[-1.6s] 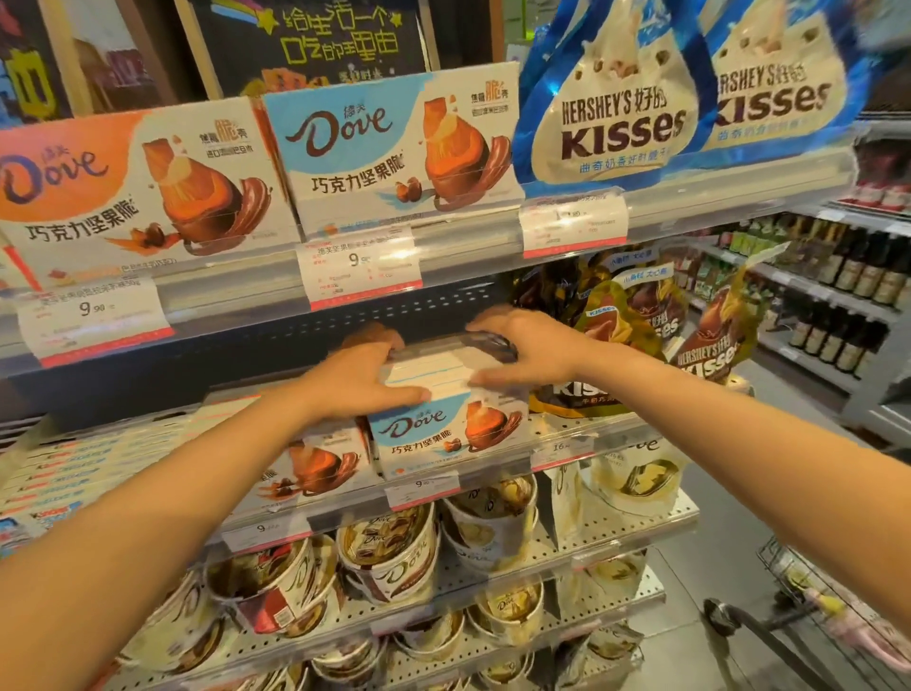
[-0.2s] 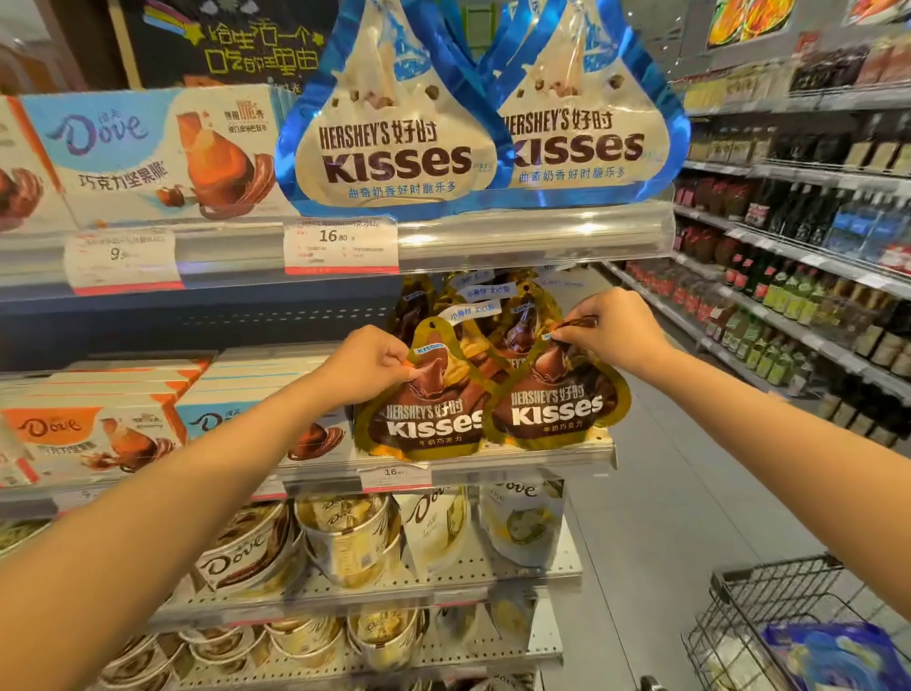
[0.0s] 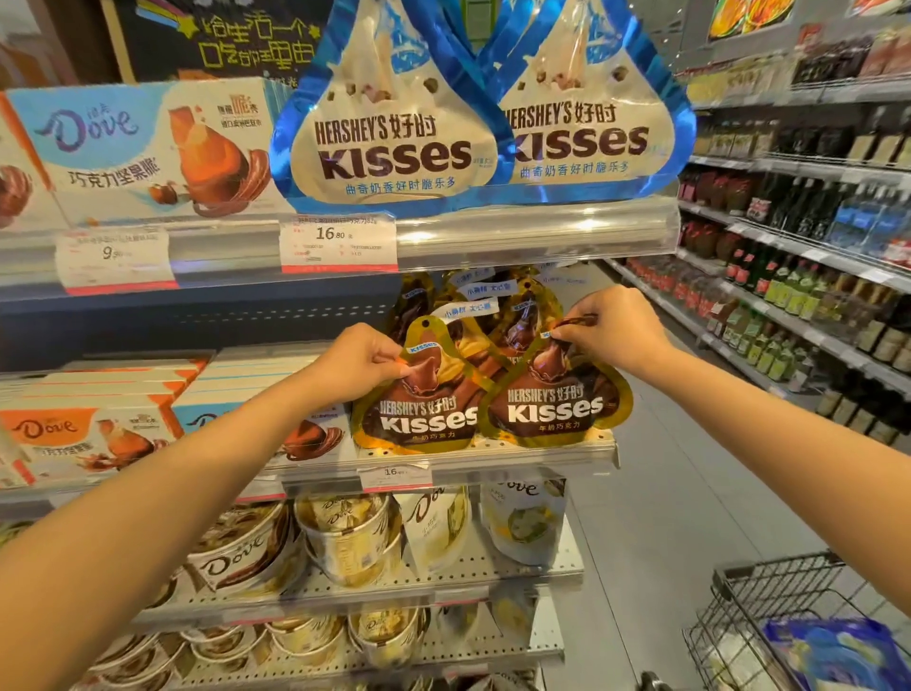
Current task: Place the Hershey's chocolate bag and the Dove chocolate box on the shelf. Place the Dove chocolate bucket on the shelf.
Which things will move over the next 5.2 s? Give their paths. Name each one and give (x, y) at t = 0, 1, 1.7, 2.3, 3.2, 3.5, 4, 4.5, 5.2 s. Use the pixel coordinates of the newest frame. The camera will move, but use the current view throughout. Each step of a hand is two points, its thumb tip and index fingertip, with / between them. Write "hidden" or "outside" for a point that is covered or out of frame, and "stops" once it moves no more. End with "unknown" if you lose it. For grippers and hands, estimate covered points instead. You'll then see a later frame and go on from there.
white Dove chocolate pouch: (434, 524) (434, 524) (434, 524) (441, 518) (447, 516) (449, 516) (452, 516) (452, 517) (437, 511)
white Dove chocolate pouch: (521, 519) (521, 519) (521, 519) (527, 509) (542, 506) (547, 506) (548, 505) (543, 506) (536, 514)
left hand: (413, 369)/(418, 375) (412, 355)/(409, 329) (411, 566)/(409, 562) (428, 514)/(408, 491) (431, 495)/(427, 476) (432, 494)/(423, 487) (421, 511)/(412, 478) (392, 500)/(401, 494) (351, 556)/(329, 522)
right hand: (549, 328)/(559, 327) (542, 355)/(538, 316) (521, 547)/(532, 567) (542, 528)/(556, 495) (561, 497)/(551, 497) (568, 497)/(559, 488) (565, 509)/(561, 490) (563, 507)/(557, 500) (565, 527)/(613, 500)

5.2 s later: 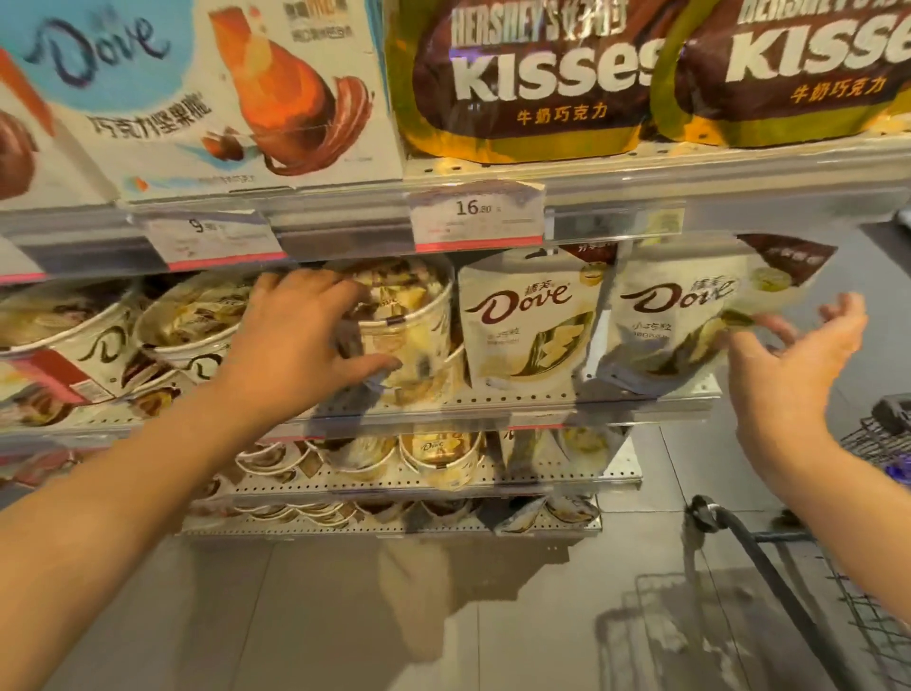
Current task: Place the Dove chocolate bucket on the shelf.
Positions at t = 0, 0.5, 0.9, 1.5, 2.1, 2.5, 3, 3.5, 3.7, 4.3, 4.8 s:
white and yellow Dove chocolate tub: (396, 316) (380, 335) (385, 331) (366, 318) (364, 316) (369, 312) (379, 312) (381, 313) (380, 313) (388, 309) (389, 312)
white and brown Dove chocolate tub: (199, 325) (199, 325) (199, 325) (213, 325) (227, 325) (230, 323) (223, 324) stops
left hand: (398, 358)/(360, 314) (390, 354)/(376, 320) (351, 342)/(360, 328) (264, 342)/(220, 325) (203, 355)/(197, 330) (213, 355)/(216, 312) (192, 345)/(153, 334) (192, 336)/(181, 320) (177, 347)/(179, 324) (207, 354)/(199, 346) (191, 340)/(179, 342)
right hand: (737, 327)/(837, 284) (452, 334)/(431, 275) (441, 313)/(426, 276) (385, 327)/(389, 311) (367, 323)/(370, 299) (374, 320)/(365, 282) (377, 321)/(380, 287) (374, 322)/(377, 286) (372, 321)/(373, 286) (377, 326)/(372, 294) (375, 336)/(363, 300)

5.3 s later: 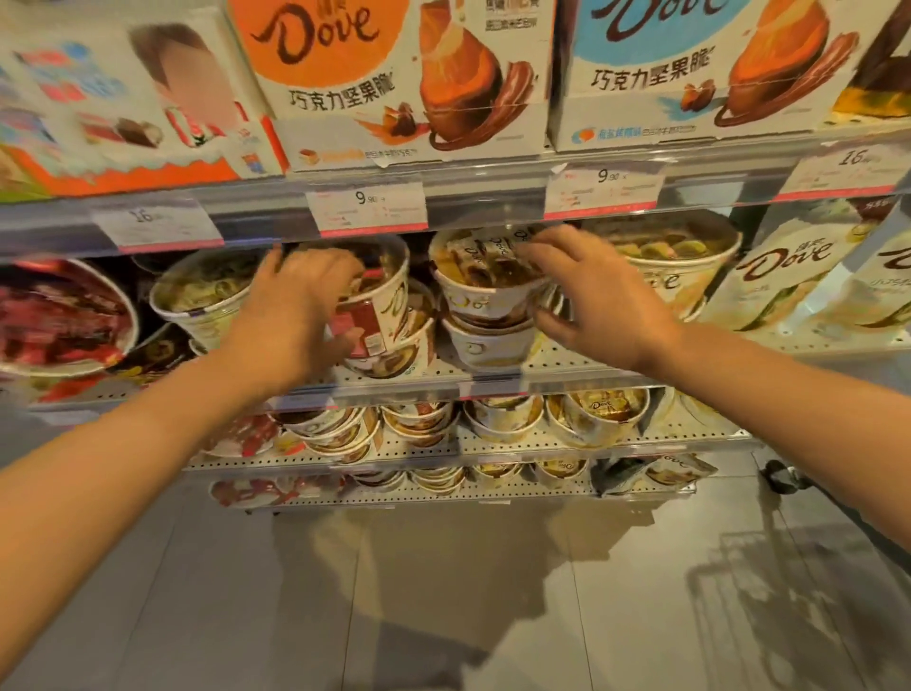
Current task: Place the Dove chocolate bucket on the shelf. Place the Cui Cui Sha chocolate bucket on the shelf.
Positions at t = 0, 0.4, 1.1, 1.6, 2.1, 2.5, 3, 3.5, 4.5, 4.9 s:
Dove chocolate tub with pink label: (363, 292) (341, 294) (321, 300) (333, 299) (338, 296) (330, 293) (333, 295) (339, 290) (345, 298) (347, 292)
cream Dove white chocolate tub: (211, 296) (248, 308) (235, 313) (239, 311) (241, 303) stops
left hand: (351, 332)/(357, 266) (230, 309)/(214, 294) (189, 324)/(188, 317) (246, 305)/(223, 290) (203, 309)/(206, 307) (192, 312)/(196, 298) (197, 308)/(198, 292) (197, 317)/(159, 309) (195, 315)/(163, 309) (199, 314)/(181, 309)
right hand: (532, 310)/(520, 248) (392, 288)/(381, 258) (323, 299)/(325, 284) (363, 302)/(359, 269) (355, 296)/(354, 273) (345, 303)/(338, 281) (348, 303)/(339, 283) (336, 277)/(335, 260) (330, 316)/(331, 300) (337, 315)/(339, 305)

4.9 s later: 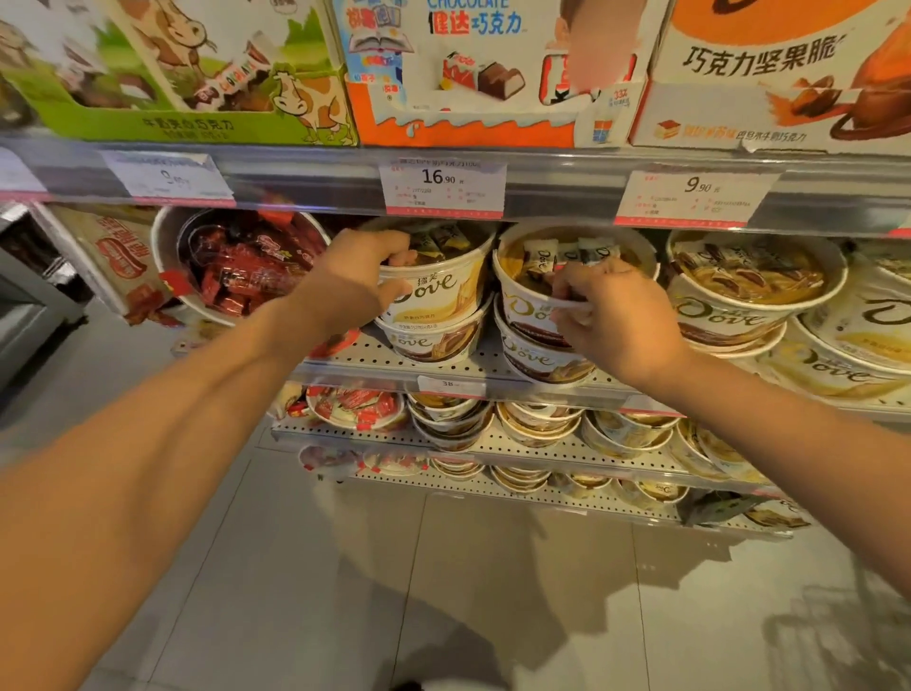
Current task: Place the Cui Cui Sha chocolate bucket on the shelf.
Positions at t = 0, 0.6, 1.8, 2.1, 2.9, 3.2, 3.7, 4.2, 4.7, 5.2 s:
Dove chocolate tub with pink label: (562, 282) (423, 276) stops
dark brown Cui Cui Sha tub: (245, 264) (238, 262) (267, 257) (270, 258) (277, 262) (273, 259) (269, 259) (290, 261) (269, 265) (272, 265)
cream and orange Cui Cui Sha tub: (114, 259) (114, 259) (114, 259) (114, 259) (132, 264) (125, 257) (145, 261) (157, 261) (141, 256) (158, 257)
left hand: (406, 286)/(398, 278) (183, 286)/(189, 256) (213, 223)/(216, 209) (114, 281)/(106, 290) (63, 270)/(61, 266) (42, 249)/(15, 268) (51, 221)/(67, 238) (106, 293)/(102, 228) (109, 276)/(111, 212) (96, 268)/(101, 225)
right hand: (559, 307)/(559, 296) (331, 282)/(341, 240) (305, 227)/(310, 213) (308, 226)/(320, 210) (305, 226)/(318, 206) (314, 268)/(301, 238) (286, 250)/(300, 221) (324, 254)/(308, 210) (273, 270)/(285, 230) (277, 280)/(259, 207)

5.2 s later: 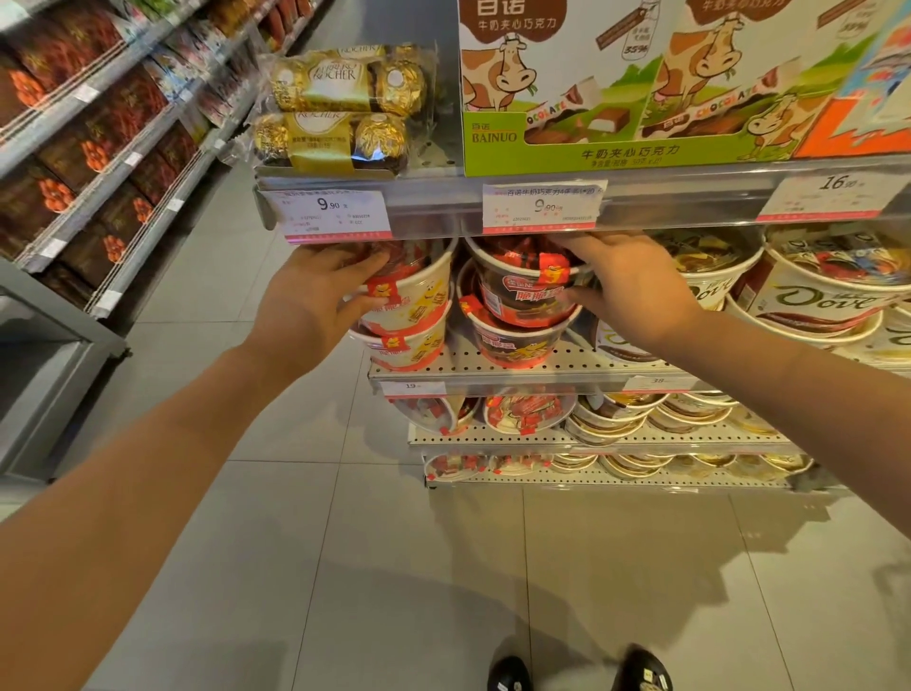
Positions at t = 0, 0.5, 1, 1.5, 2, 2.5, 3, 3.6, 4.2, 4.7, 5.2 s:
cream and orange Cui Cui Sha tub: (403, 285) (400, 287) (402, 282) (401, 269) (390, 238) (378, 217) (361, 192) stops
cream and orange Cui Cui Sha tub: (437, 412) (437, 412) (437, 412) (437, 412) (437, 412) (437, 412) (437, 412) (429, 388) (432, 404) stops
left hand: (368, 303)/(371, 258) (377, 290)/(372, 245) (385, 298)/(380, 254) (397, 312)/(372, 256) (417, 291)/(381, 262) (417, 280)/(374, 255) (405, 430)/(397, 429) (413, 402)/(408, 401) (404, 418)/(397, 430) (398, 399)/(407, 402) (446, 417)/(440, 392)
right hand: (565, 297)/(548, 227) (534, 302)/(532, 242) (546, 295)/(531, 236) (515, 290)/(534, 242) (513, 289)/(533, 250) (517, 278)/(536, 232) (542, 444)/(548, 442) (552, 399)/(568, 390) (554, 392)/(564, 404) (563, 366)/(558, 380) (575, 390)/(568, 396)

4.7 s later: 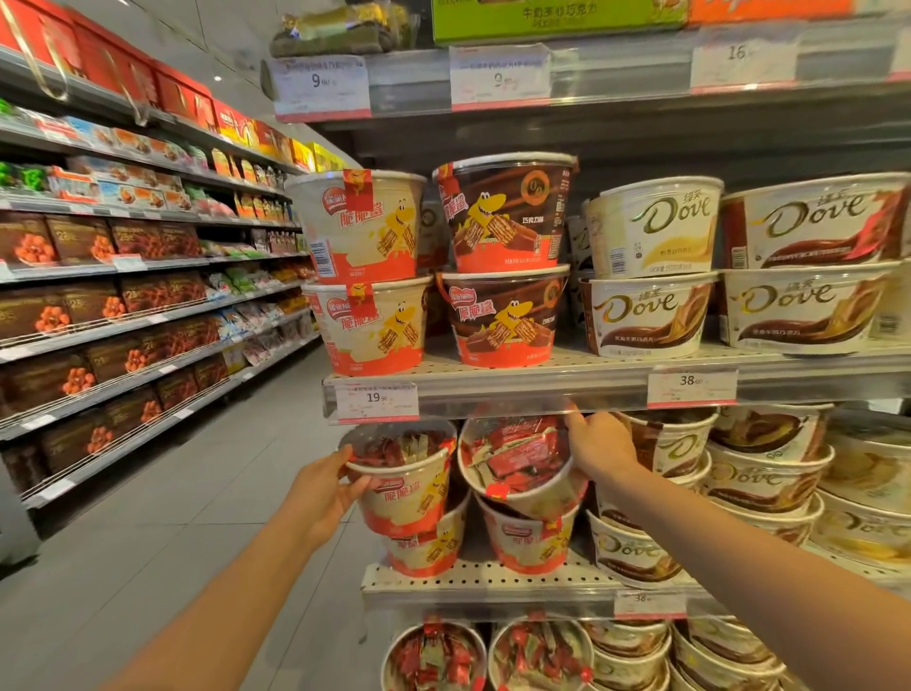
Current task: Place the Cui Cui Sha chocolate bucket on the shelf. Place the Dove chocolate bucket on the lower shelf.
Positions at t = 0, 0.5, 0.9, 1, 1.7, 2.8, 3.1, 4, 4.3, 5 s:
cream and orange Cui Cui Sha tub: (403, 477) (404, 472) (407, 471) (414, 471) (417, 468) (407, 469) (386, 465) stops
left hand: (355, 450)/(366, 455) (417, 465)/(412, 439) (416, 474)/(428, 433) (412, 470)/(427, 435) (399, 465)/(418, 442) (406, 467)/(412, 454) (504, 470)/(493, 458) (684, 454)/(642, 416) (677, 461)/(619, 403) (673, 450)/(591, 411)
right hand: (567, 397)/(566, 436) (589, 433)/(582, 447) (531, 495)/(520, 433) (531, 478)/(512, 432) (538, 455)/(520, 431) (547, 473)/(521, 430) (653, 456)/(630, 444) (754, 424)/(808, 395) (754, 420)/(847, 388) (785, 436)/(779, 419)

